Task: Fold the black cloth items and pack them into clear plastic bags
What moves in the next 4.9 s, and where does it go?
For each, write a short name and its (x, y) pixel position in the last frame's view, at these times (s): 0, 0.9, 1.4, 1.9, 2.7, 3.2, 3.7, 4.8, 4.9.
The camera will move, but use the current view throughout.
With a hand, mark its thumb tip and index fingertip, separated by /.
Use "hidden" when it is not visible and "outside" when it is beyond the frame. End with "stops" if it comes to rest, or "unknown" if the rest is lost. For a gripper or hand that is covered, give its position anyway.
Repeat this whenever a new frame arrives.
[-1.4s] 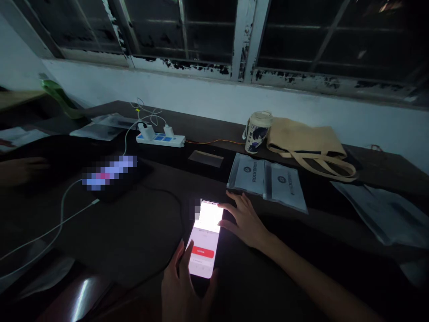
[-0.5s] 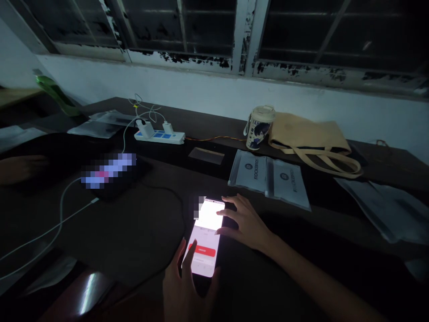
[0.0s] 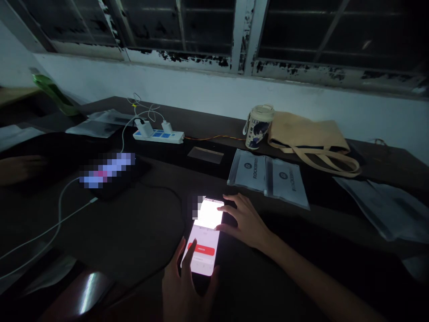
right hand: (218, 230)/(219, 210) (219, 226)/(220, 207) (218, 229)/(218, 207) (216, 238)/(215, 214) (217, 234)/(216, 209) (218, 234)/(217, 216) (222, 225)/(220, 214) (215, 240)/(213, 206) (216, 239)/(215, 208)

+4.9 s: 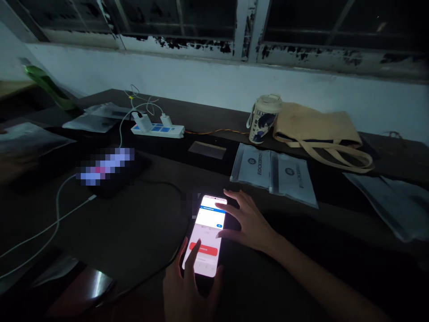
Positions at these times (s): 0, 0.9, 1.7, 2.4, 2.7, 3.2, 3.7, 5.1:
black cloth garment: (332, 248) (332, 248) (332, 248) (332, 248) (332, 248) (327, 272) (338, 274) (384, 301)
left hand: (214, 263)/(198, 242) (216, 267)/(199, 243) (310, 304)/(322, 281) (297, 295)/(308, 274) (289, 286)/(291, 268) (275, 258)/(265, 243) (273, 247)/(263, 234) (385, 276)/(366, 247)
right hand: (219, 239)/(217, 206) (231, 215)/(224, 212) (396, 299)/(378, 270) outside/(397, 303) outside (410, 308)/(413, 305) (343, 291)/(338, 257) (427, 309)/(404, 303)

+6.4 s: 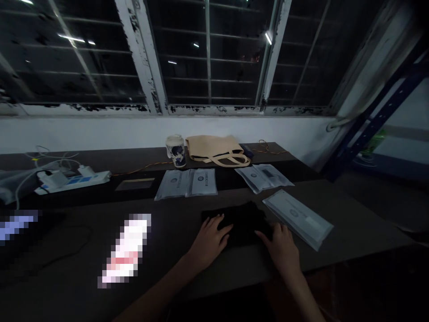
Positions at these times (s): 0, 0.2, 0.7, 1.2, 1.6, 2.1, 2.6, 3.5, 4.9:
black cloth garment: (241, 224) (239, 225) (220, 224) (221, 232) (224, 236) (228, 230) (223, 226) (223, 225) (231, 250)
clear plastic zip bag with logo: (298, 217) (298, 217) (298, 217) (298, 217) (298, 217) (298, 217) (298, 217) (298, 217) (237, 215)
left hand: (225, 236)/(233, 227) (223, 238)/(232, 228) (213, 226)/(219, 219) (220, 223)/(229, 217) (225, 229)/(228, 218) (212, 217)/(210, 208) (210, 224)/(206, 213) (216, 228)/(224, 215) (223, 255)/(242, 247)
right hand: (260, 230)/(269, 227) (260, 232)/(269, 240) (229, 229)/(227, 216) (221, 249)/(213, 248) (233, 237)/(230, 234) (236, 231)/(237, 226) (233, 233)/(233, 214) (237, 241)/(226, 231) (236, 218)/(231, 226)

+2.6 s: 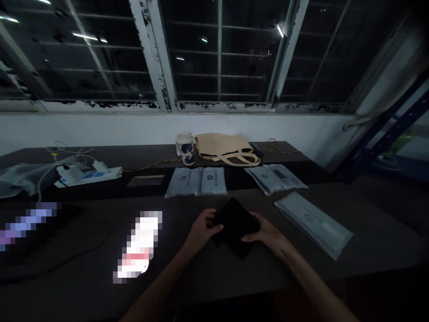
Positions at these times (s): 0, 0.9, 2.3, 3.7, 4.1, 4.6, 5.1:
black cloth garment: (235, 226) (235, 226) (244, 252) (246, 240) hidden hidden hidden
clear plastic zip bag with logo: (314, 224) (314, 224) (251, 216) (252, 222) (244, 249) (243, 248) (242, 245)
left hand: (221, 224)/(216, 212) (228, 228)/(235, 216) (235, 256)/(255, 250) (249, 229)/(255, 227) (207, 226)/(208, 224) (209, 215)/(209, 220) (220, 231)/(217, 240)
right hand: (246, 235)/(245, 215) (250, 243)/(238, 232) (248, 220)/(243, 227) (243, 223)/(237, 218) (229, 215)/(224, 215) (213, 214)/(212, 215) (214, 208)/(212, 211)

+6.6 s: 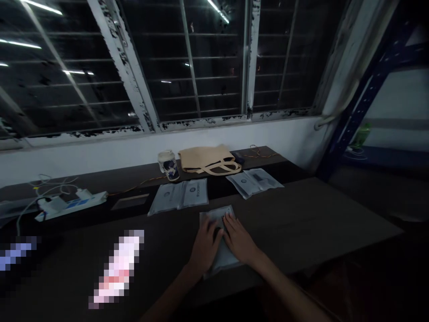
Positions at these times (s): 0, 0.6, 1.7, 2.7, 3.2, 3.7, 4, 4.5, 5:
clear plastic zip bag with logo: (221, 239) (218, 209) (214, 190) stops
clear plastic zip bag with logo: (245, 184) (245, 184) (229, 200) (216, 252) (207, 248) (203, 234) (240, 227) (235, 217) (235, 217)
black cloth garment: hidden hidden (232, 202) (225, 245) (223, 245) (196, 247) (187, 246) (219, 239) (209, 244)
left hand: (218, 231)/(216, 221) (213, 206)/(211, 205) (222, 213)/(225, 228) (204, 219)/(203, 221) (201, 247)/(202, 249) (191, 236)/(195, 233) (177, 237)/(181, 240) (217, 244)/(215, 228) (185, 245)/(184, 241)
right hand: (224, 233)/(223, 219) (248, 217)/(249, 211) (226, 213)/(228, 220) (213, 278)/(216, 291) (233, 220)/(236, 228) (231, 214)/(232, 222) (263, 213)/(270, 208) (254, 234)/(254, 216) (257, 232)/(256, 215)

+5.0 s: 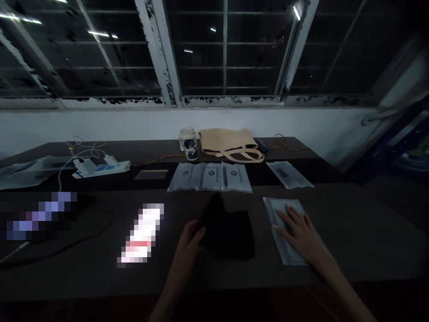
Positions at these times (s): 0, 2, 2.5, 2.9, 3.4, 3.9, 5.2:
black cloth garment: (227, 231) (224, 238) (224, 238) (225, 240) (225, 240) (224, 247) (228, 239)
left hand: (205, 228)/(202, 223) (174, 242)/(175, 239) (217, 250)/(218, 224) (224, 215)/(221, 200) (216, 274)/(222, 239) (176, 300)/(190, 271) (168, 270)/(171, 271)
right hand: (277, 228)/(278, 211) (282, 262)/(281, 257) (249, 248)/(249, 222) (237, 213)/(240, 197) (247, 270)/(242, 237) (290, 303)/(275, 278) (294, 260)/(292, 253)

